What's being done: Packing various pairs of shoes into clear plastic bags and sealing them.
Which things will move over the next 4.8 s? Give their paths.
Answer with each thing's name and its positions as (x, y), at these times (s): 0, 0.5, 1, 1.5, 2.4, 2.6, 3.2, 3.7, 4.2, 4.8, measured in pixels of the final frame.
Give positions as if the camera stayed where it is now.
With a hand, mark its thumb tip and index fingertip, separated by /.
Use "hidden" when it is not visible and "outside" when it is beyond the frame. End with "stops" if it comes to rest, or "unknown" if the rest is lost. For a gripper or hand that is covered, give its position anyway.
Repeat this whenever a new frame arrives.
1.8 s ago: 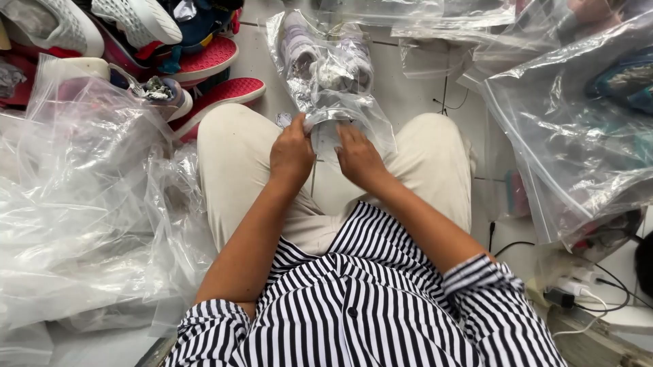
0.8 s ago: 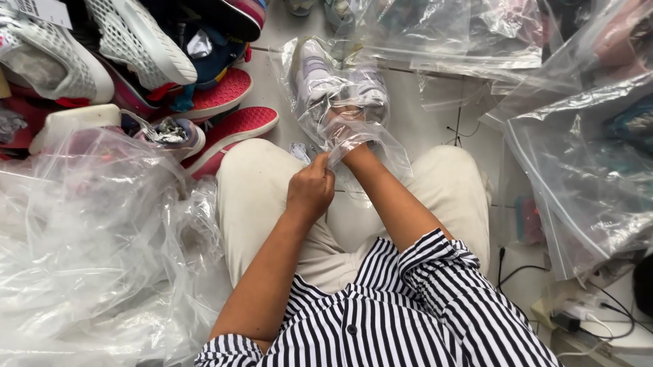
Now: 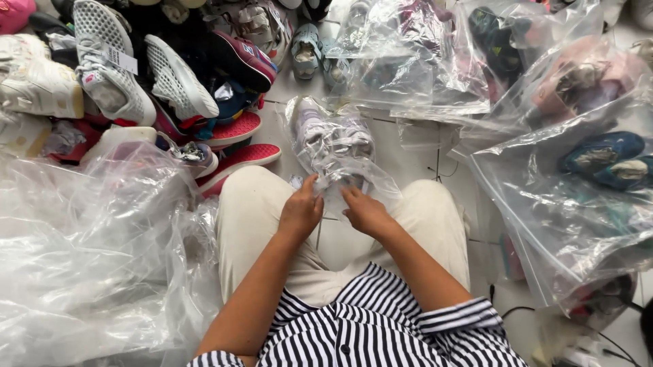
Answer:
clear zip bag with lavender and white sneakers: (335, 146) (342, 152) (351, 149) (352, 169) (345, 150) (333, 163) (334, 149) stops
left hand: (318, 197)/(315, 176) (305, 209)/(306, 184) (285, 173)/(279, 156) (256, 160)/(262, 156) (273, 130)/(284, 134) (278, 156)/(280, 150) (379, 182)/(372, 166) (376, 186)/(371, 180) (372, 182)/(370, 182) (377, 187)/(373, 185)
right hand: (346, 213)/(343, 193) (398, 188)/(411, 180) (430, 166)/(436, 160) (449, 172)/(456, 164) (443, 140)/(442, 146) (405, 172)/(403, 171) (391, 176)/(388, 176) (395, 177)/(391, 180) (390, 181)/(390, 183) (386, 185)/(387, 185)

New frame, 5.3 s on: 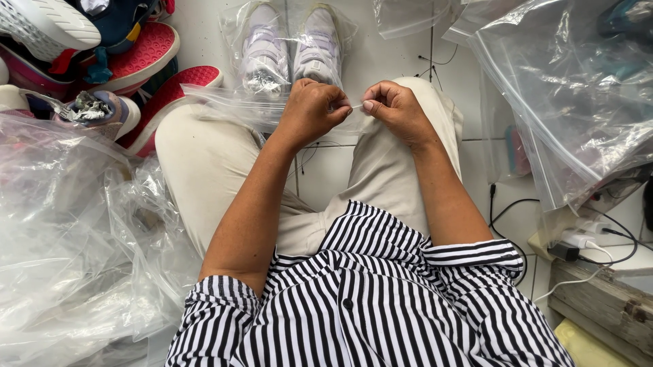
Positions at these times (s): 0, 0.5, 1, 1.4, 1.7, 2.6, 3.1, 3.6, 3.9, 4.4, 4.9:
right hand: (361, 102)/(363, 101) (365, 104)/(367, 102) (365, 103)/(365, 100) (364, 100)/(367, 101) (366, 98)/(369, 100) (355, 108)/(362, 108) (367, 106)/(371, 107) (356, 113)/(356, 98) (350, 109)/(352, 109) stops

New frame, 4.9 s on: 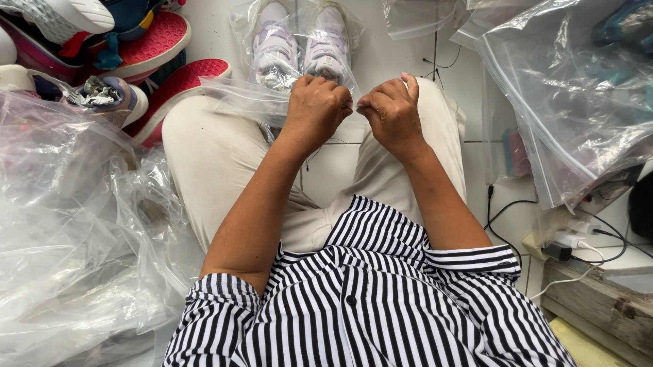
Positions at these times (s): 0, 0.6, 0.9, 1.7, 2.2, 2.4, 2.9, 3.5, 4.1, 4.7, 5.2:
left hand: (345, 111)/(343, 104) (347, 109)/(344, 105) (348, 109)/(344, 104) (336, 103)/(331, 98) (337, 103)/(335, 104) (337, 104)/(335, 103) (324, 101)/(321, 98) (322, 101)/(320, 102) (308, 103)/(301, 101) (305, 99)/(305, 104) (291, 105)/(287, 108)
right hand: (356, 106)/(362, 106) (357, 103)/(363, 105) (357, 104)/(364, 105) (367, 96)/(371, 97) (352, 99)/(355, 100) (351, 97)/(355, 100) (353, 97)/(351, 94) (338, 97)/(338, 101) (342, 93)/(342, 102) (328, 99)/(323, 109) (330, 97)/(324, 105)

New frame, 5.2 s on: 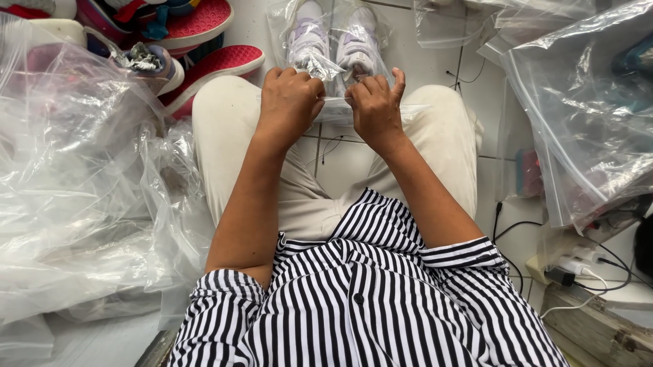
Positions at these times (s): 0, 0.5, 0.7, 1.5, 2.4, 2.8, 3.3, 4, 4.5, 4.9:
left hand: (319, 95)/(315, 98) (324, 93)/(314, 98) (323, 92)/(316, 97) (309, 89)/(305, 95) (298, 96)/(289, 88) (293, 97)/(290, 89) (297, 98)/(291, 95) (303, 94)/(294, 93) stops
right hand: (358, 93)/(352, 99) (336, 94)/(338, 99) (330, 91)/(335, 96) (341, 95)/(337, 94) (333, 88)/(327, 93) (310, 91)/(309, 92) (311, 91)/(311, 97) (312, 87)/(313, 94) (310, 89)/(312, 96) (311, 92)/(313, 92)

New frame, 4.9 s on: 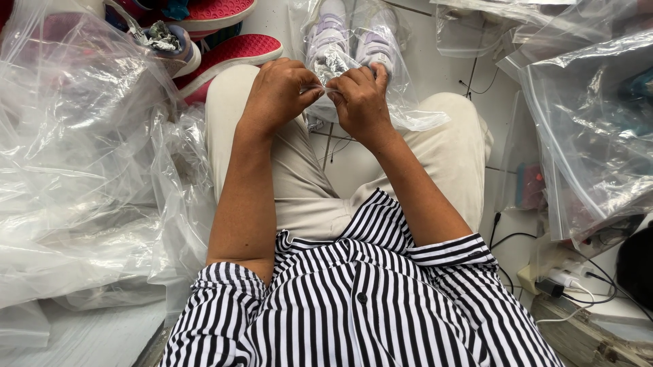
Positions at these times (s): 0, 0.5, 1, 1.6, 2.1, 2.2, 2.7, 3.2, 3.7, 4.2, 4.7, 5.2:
left hand: (322, 92)/(316, 86) (320, 90)/(315, 88) (320, 93)/(315, 89) (317, 93)/(305, 86) (316, 95)/(308, 84) (311, 92)/(303, 83) (312, 90)/(303, 90) (314, 95)/(304, 82) (307, 90)/(301, 87) (311, 84)/(305, 83) (287, 47)/(279, 61) (272, 47)/(266, 58)
right hand: (330, 89)/(332, 89) (336, 88)/(333, 92) (336, 87)/(334, 91) (329, 87)/(326, 88) (332, 87)/(329, 87) (333, 86)/(332, 88) (322, 84)/(323, 87) (326, 82)/(326, 86) (326, 83)/(326, 88) (313, 87)/(315, 83) (343, 84)/(347, 87) (409, 116)/(418, 122)

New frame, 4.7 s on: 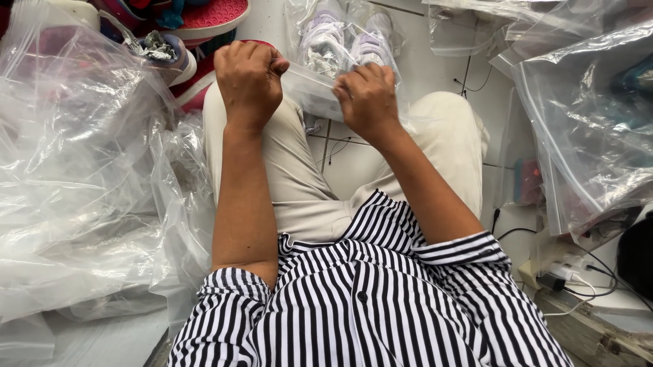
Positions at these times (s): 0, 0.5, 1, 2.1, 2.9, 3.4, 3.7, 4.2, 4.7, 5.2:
clear zip bag with lavender and white sneakers: (344, 61) (349, 64) (372, 67) outside outside outside outside hidden hidden hidden
empty clear plastic bag: hidden hidden hidden hidden hidden (97, 135) (125, 99) (165, 87) outside (371, 106)
left hand: (280, 53)/(273, 67) (265, 54)/(260, 64) (276, 71)/(264, 82) outside outside (120, 26)/(87, 13) (93, 86)/(43, 72) (278, 37)/(288, 26) (372, 74)/(348, 26) (326, 155)/(324, 134)
right hand: (336, 87)/(341, 90) (403, 117)/(413, 122) (418, 123)/(416, 125) outside outside (284, 63)/(275, 53) (185, 88)/(166, 55) (326, 8)/outside outside (442, 127)/(432, 128)

